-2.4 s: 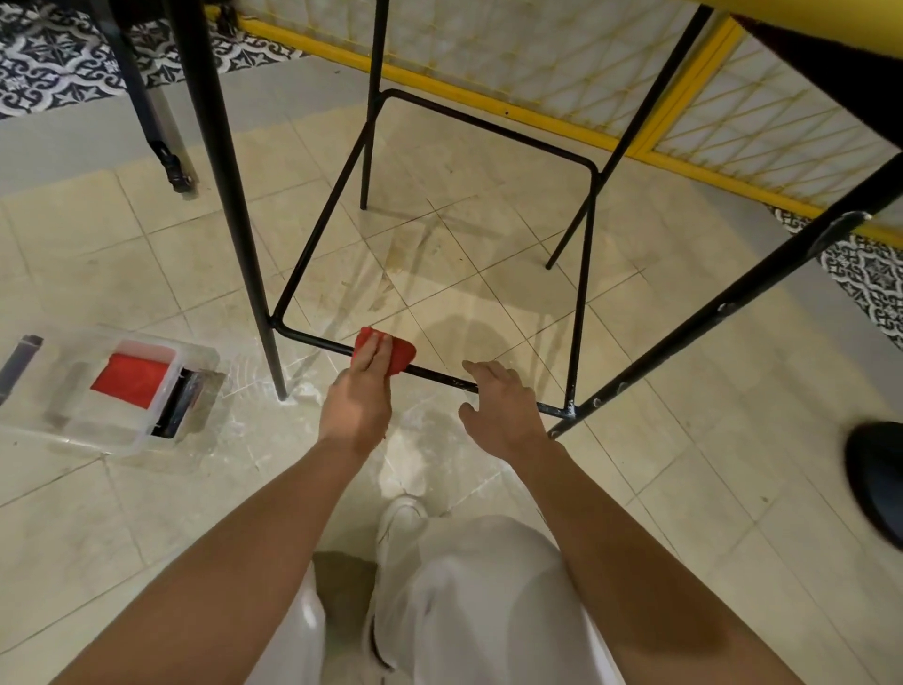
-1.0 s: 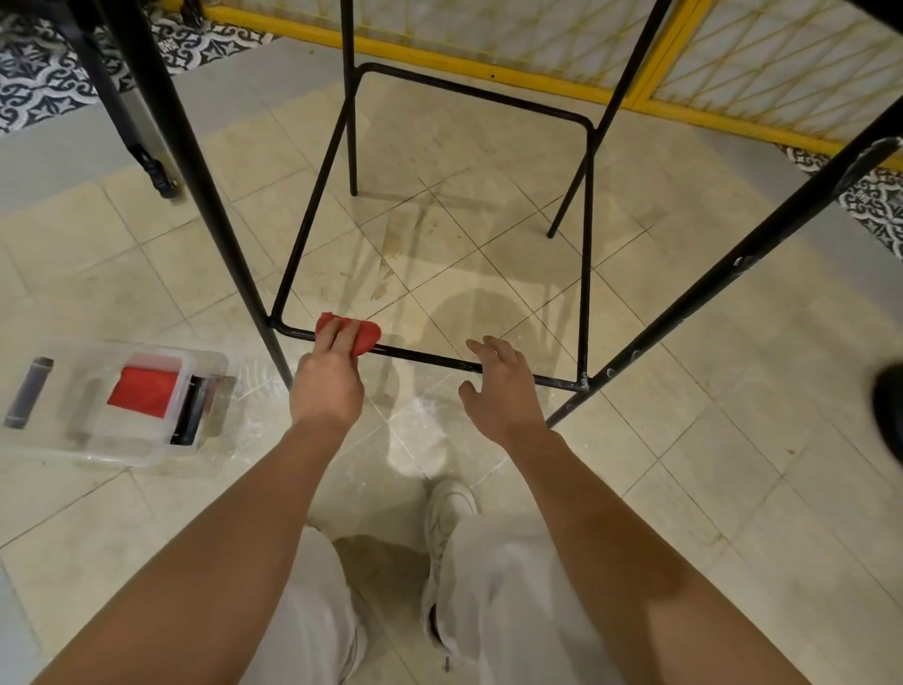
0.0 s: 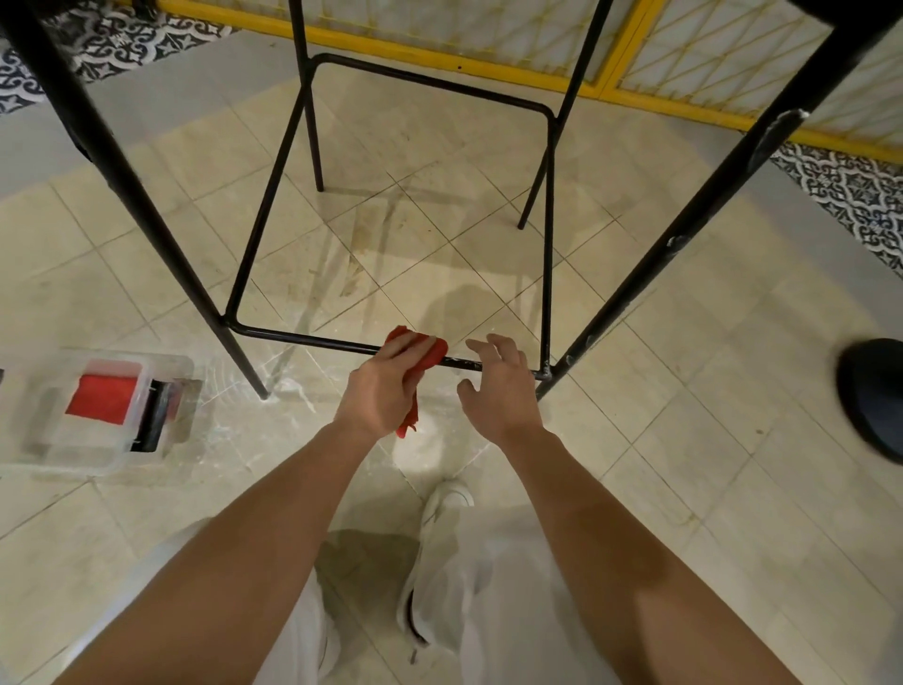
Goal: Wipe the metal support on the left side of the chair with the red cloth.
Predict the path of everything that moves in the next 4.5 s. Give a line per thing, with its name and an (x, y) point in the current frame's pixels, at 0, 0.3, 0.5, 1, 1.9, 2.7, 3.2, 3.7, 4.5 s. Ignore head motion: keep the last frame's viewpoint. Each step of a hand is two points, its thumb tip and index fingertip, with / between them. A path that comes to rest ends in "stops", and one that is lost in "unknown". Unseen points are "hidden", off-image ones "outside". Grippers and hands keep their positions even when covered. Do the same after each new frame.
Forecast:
crumpled red cloth: (419, 359) (403, 351) (427, 352) (420, 354) (439, 360) (432, 357) (491, 370) (513, 369) (527, 372)
left hand: (419, 362)/(432, 334) (394, 355)/(401, 325) (422, 356)/(426, 329) (416, 355)/(418, 329) (437, 361)/(443, 341) (429, 358)/(435, 339) (491, 371)/(500, 351) (507, 369)/(520, 351) (513, 373)/(537, 356)
right hand: (466, 381)/(471, 336) (480, 382)/(487, 340) (489, 382)/(497, 340) (511, 384)/(509, 344) (519, 394)/(511, 368) (513, 391)/(504, 368) (573, 395)/(586, 377) (562, 385)/(579, 355) (561, 385)/(576, 355)

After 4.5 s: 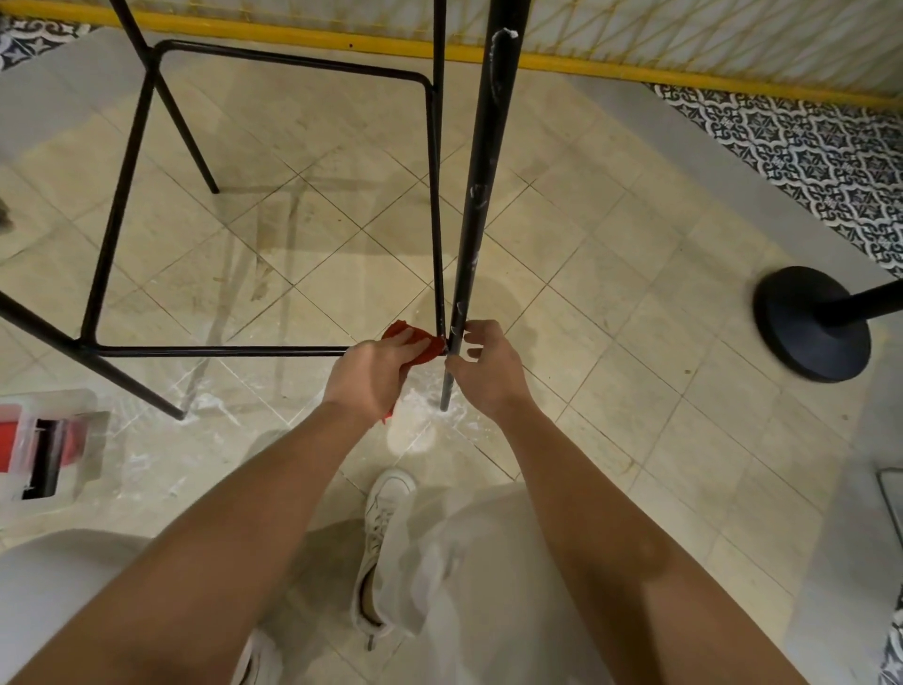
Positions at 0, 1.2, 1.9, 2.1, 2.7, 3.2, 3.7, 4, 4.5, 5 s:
crumpled red cloth: (420, 349) (423, 343) (426, 339) (419, 339) (404, 379) (442, 285) (438, 309) (429, 318) (430, 329) (423, 331)
left hand: (406, 352)/(429, 332) (421, 363)/(449, 347) (407, 348)/(437, 325) (414, 373)/(444, 334) (412, 329)/(437, 323) (435, 291)/(443, 261) (432, 317)/(451, 295) (429, 336)/(450, 312) (429, 345)/(446, 321) (408, 384)/(439, 354)
right hand: (448, 357)/(464, 325) (451, 351)/(464, 319) (461, 354)/(470, 324) (453, 345)/(472, 313) (450, 347)/(469, 315) (460, 346)/(479, 311) (454, 344)/(475, 310) (449, 342)/(470, 312) (461, 347)/(479, 316) (467, 348)/(486, 319)

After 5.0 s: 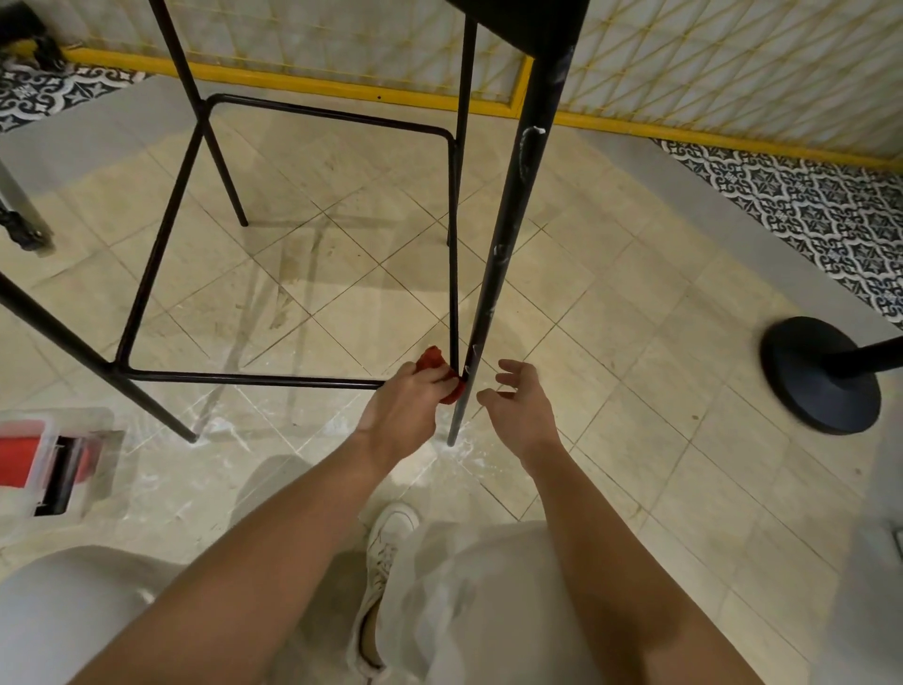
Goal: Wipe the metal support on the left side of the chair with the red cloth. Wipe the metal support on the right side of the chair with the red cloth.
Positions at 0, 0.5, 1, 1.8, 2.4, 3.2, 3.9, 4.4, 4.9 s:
crumpled red cloth: (437, 369) (429, 371) (440, 384) (629, 317) hidden hidden hidden hidden hidden
left hand: (420, 420)/(452, 392) (422, 447)/(450, 402) (425, 414)/(451, 360) (545, 330)/(687, 190) unknown
right hand: (480, 387)/(498, 360) (482, 387)/(500, 361) (470, 387)/(489, 352) (663, 253)/(646, 241) unknown

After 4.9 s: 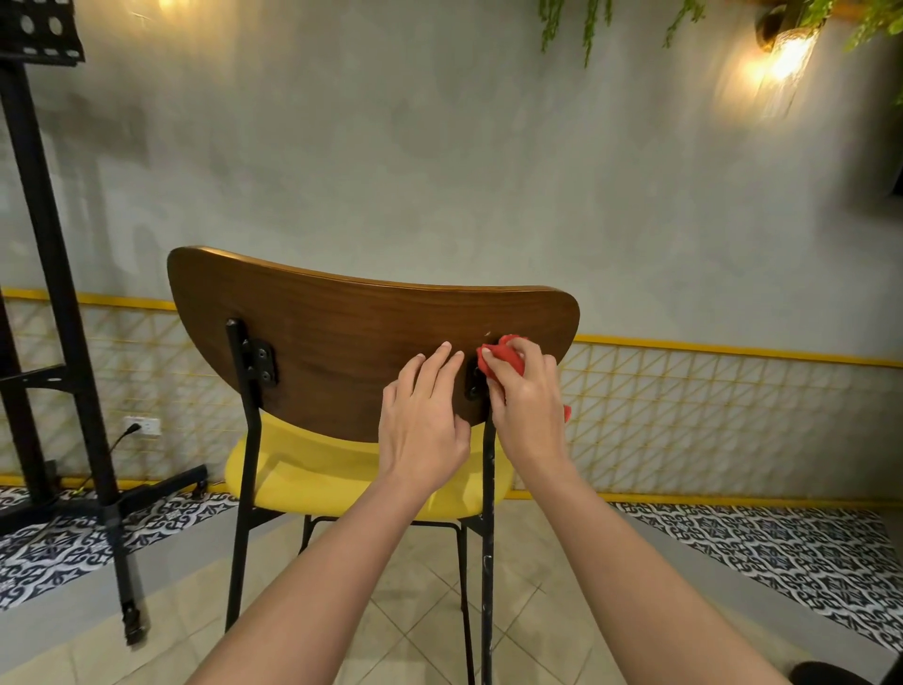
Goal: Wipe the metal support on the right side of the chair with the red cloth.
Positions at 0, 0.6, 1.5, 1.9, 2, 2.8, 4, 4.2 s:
crumpled red cloth: (502, 359) (500, 368) (506, 443) (497, 446) (501, 443) (497, 413) (492, 433) (505, 441)
left hand: (455, 417)/(455, 355) (457, 411)/(455, 349) (460, 423)/(462, 358) (458, 429)/(461, 366) (459, 432)/(462, 368) (456, 456)/(462, 389) (461, 458)/(461, 389) (464, 448)/(465, 378)
right hand: (491, 376)/(490, 349) (498, 385)/(492, 359) (506, 411)/(512, 389) (500, 412)/(505, 396) (500, 412)/(515, 394) (486, 418)/(489, 399) (491, 439)/(484, 418) (499, 434)/(489, 418)

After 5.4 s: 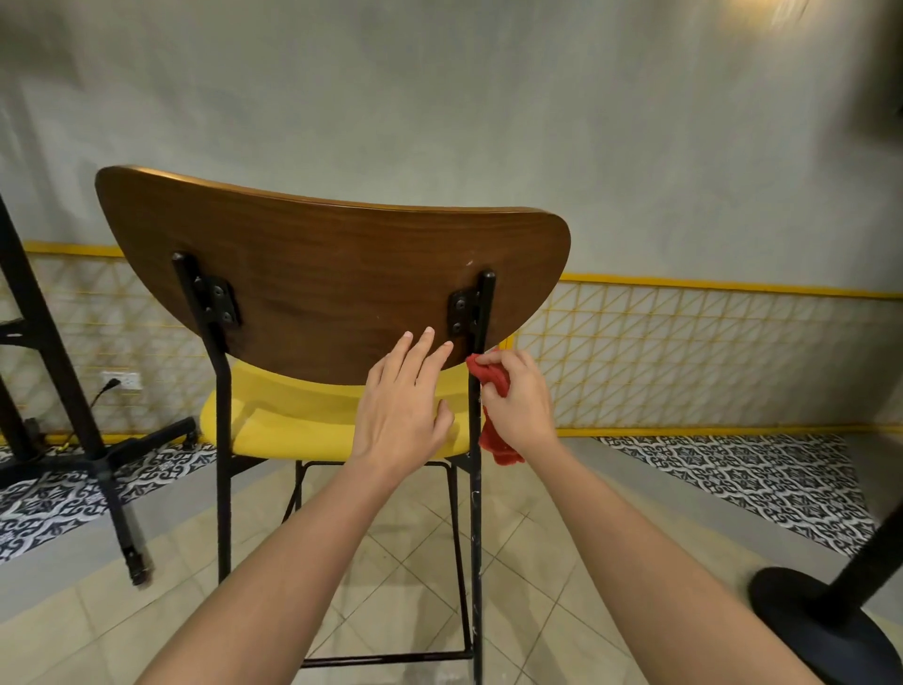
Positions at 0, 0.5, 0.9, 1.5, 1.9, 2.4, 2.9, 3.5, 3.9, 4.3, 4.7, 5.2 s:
crumpled red cloth: (491, 393) (494, 415) (480, 439) (482, 448) (486, 395) (471, 407) (481, 422) (490, 452) (485, 459) (483, 466) (500, 491) (495, 509)
left hand: (442, 403)/(441, 347) (440, 430)/(449, 388) (434, 452)/(442, 414) (429, 451)/(430, 408) (432, 449)/(432, 408) (443, 448)/(439, 403) (446, 454)/(435, 399) (450, 451)/(439, 402) (448, 451)/(438, 402) (449, 457)/(446, 411) (440, 485)/(447, 451) (439, 492)/(444, 456)
right hand: (487, 380)/(476, 357) (494, 398)/(486, 377) (478, 404)/(486, 394) (481, 411)/(486, 397) (480, 391)/(482, 371) (475, 426)/(465, 406) (486, 434)/(473, 417) (485, 444)/(485, 426) (475, 450)/(480, 432) (475, 448)/(480, 430) (497, 465)/(500, 451) (480, 486)/(481, 470)

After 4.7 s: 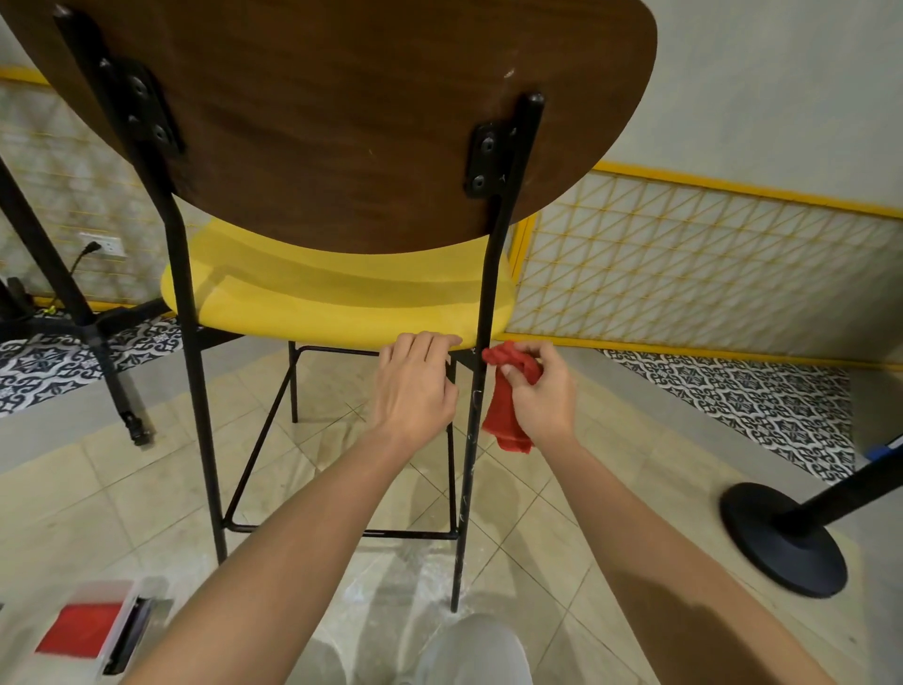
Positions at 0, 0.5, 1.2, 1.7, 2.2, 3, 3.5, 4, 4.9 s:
crumpled red cloth: (506, 393) (498, 411) (484, 376) (470, 383) (466, 361) (469, 406) (470, 403) (476, 401) (485, 432)
left hand: (440, 381)/(450, 344) (437, 387)/(446, 349) (443, 380)/(449, 331) (442, 383)/(449, 331) (442, 384)/(449, 330) (431, 404)/(432, 364) (435, 407)/(433, 374) (436, 400)/(430, 365) (432, 406)/(425, 371)
right hand: (506, 365)/(512, 349) (485, 385)/(487, 369) (482, 372)/(477, 351) (480, 406)/(475, 386) (488, 360)/(476, 346) (474, 401)/(468, 389) (470, 406)/(466, 391) (476, 399)/(473, 379) (487, 401)/(486, 387)

